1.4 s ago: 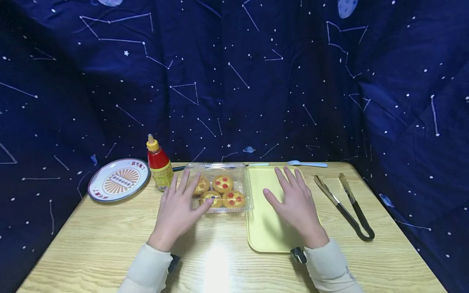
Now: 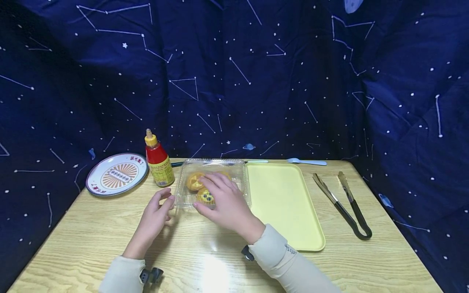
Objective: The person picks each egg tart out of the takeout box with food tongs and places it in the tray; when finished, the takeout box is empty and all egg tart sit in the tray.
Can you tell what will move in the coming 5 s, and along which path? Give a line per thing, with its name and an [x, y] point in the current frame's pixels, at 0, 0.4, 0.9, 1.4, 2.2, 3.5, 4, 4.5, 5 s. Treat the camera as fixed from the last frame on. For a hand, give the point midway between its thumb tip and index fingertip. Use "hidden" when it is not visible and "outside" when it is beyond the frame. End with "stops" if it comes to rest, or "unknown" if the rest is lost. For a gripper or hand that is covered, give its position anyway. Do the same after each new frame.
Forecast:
right hand: [202, 191] [186, 197] [178, 201] [180, 196] [182, 197] [184, 195] [194, 193] [206, 193] [219, 193]

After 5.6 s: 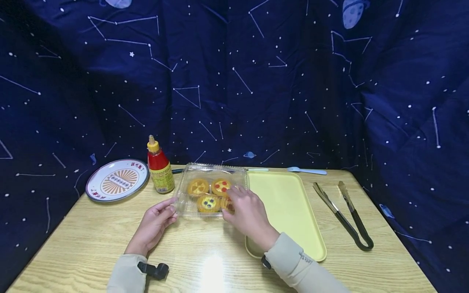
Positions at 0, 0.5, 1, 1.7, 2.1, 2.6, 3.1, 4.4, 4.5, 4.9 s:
clear plastic takeout box: [213, 190] [214, 189] [213, 188] [213, 186] [214, 182] [214, 178] [215, 176] stops
right hand: [231, 202] [233, 199] [232, 193] [232, 169] [236, 153] [246, 137] [251, 145] [268, 160] [270, 162] [287, 175]

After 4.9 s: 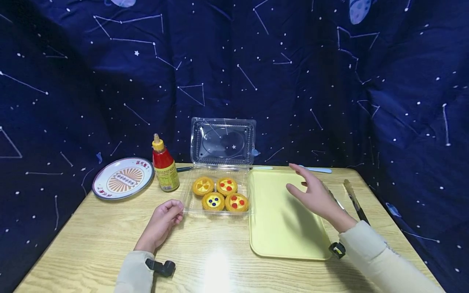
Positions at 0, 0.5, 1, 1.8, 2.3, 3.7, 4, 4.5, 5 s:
metal tongs with black handle: [351, 214] [351, 214] [351, 214] [350, 212] [349, 212] [337, 204] [329, 202] [312, 201] [288, 196]
right hand: [292, 174] [320, 188] [340, 196] [351, 201] [352, 203] [337, 199] [328, 200] [312, 195] [289, 192]

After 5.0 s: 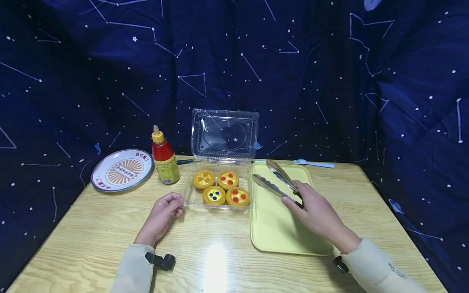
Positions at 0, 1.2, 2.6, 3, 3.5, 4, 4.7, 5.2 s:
metal tongs with black handle: [292, 193] [245, 188] [230, 185] [230, 185] [230, 180] [241, 181] [272, 177] [291, 177]
egg tart with yellow fruit topping: [204, 179] [204, 179] [204, 179] [205, 179] [204, 172] [213, 170] [244, 162] [263, 163]
right hand: [292, 189] [244, 185] [228, 186] [229, 187] [231, 184] [243, 183] [272, 179] [291, 180]

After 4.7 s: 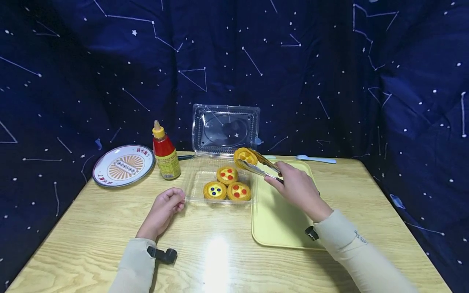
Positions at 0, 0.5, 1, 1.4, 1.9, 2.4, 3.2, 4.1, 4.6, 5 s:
metal tongs with black handle: [273, 173] [292, 173] [296, 176] [294, 177] [293, 179] [297, 173] [272, 176] [256, 178] [253, 178] [252, 178]
egg tart with yellow fruit topping: [245, 158] [264, 158] [270, 164] [269, 168] stops
right hand: [273, 174] [292, 175] [296, 179] [295, 180] [294, 180] [297, 176] [274, 179] [257, 180] stops

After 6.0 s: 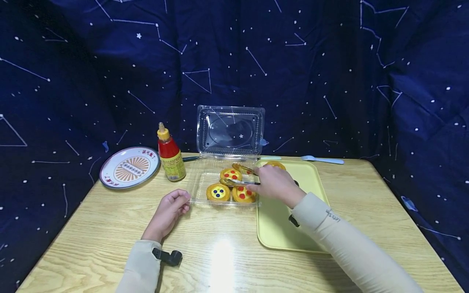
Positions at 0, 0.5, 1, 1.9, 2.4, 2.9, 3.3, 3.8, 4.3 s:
metal tongs with black handle: [256, 178] [256, 178] [257, 178] [271, 175] [291, 175] [316, 177] [326, 180] stops
egg tart with red fruit topping: [231, 177] [231, 176] [231, 177] [243, 165] [260, 163] [285, 163] [297, 167] [299, 169] [298, 171]
right hand: [255, 181] [255, 179] [256, 181] [269, 174] [290, 173] [314, 176] [324, 180] stops

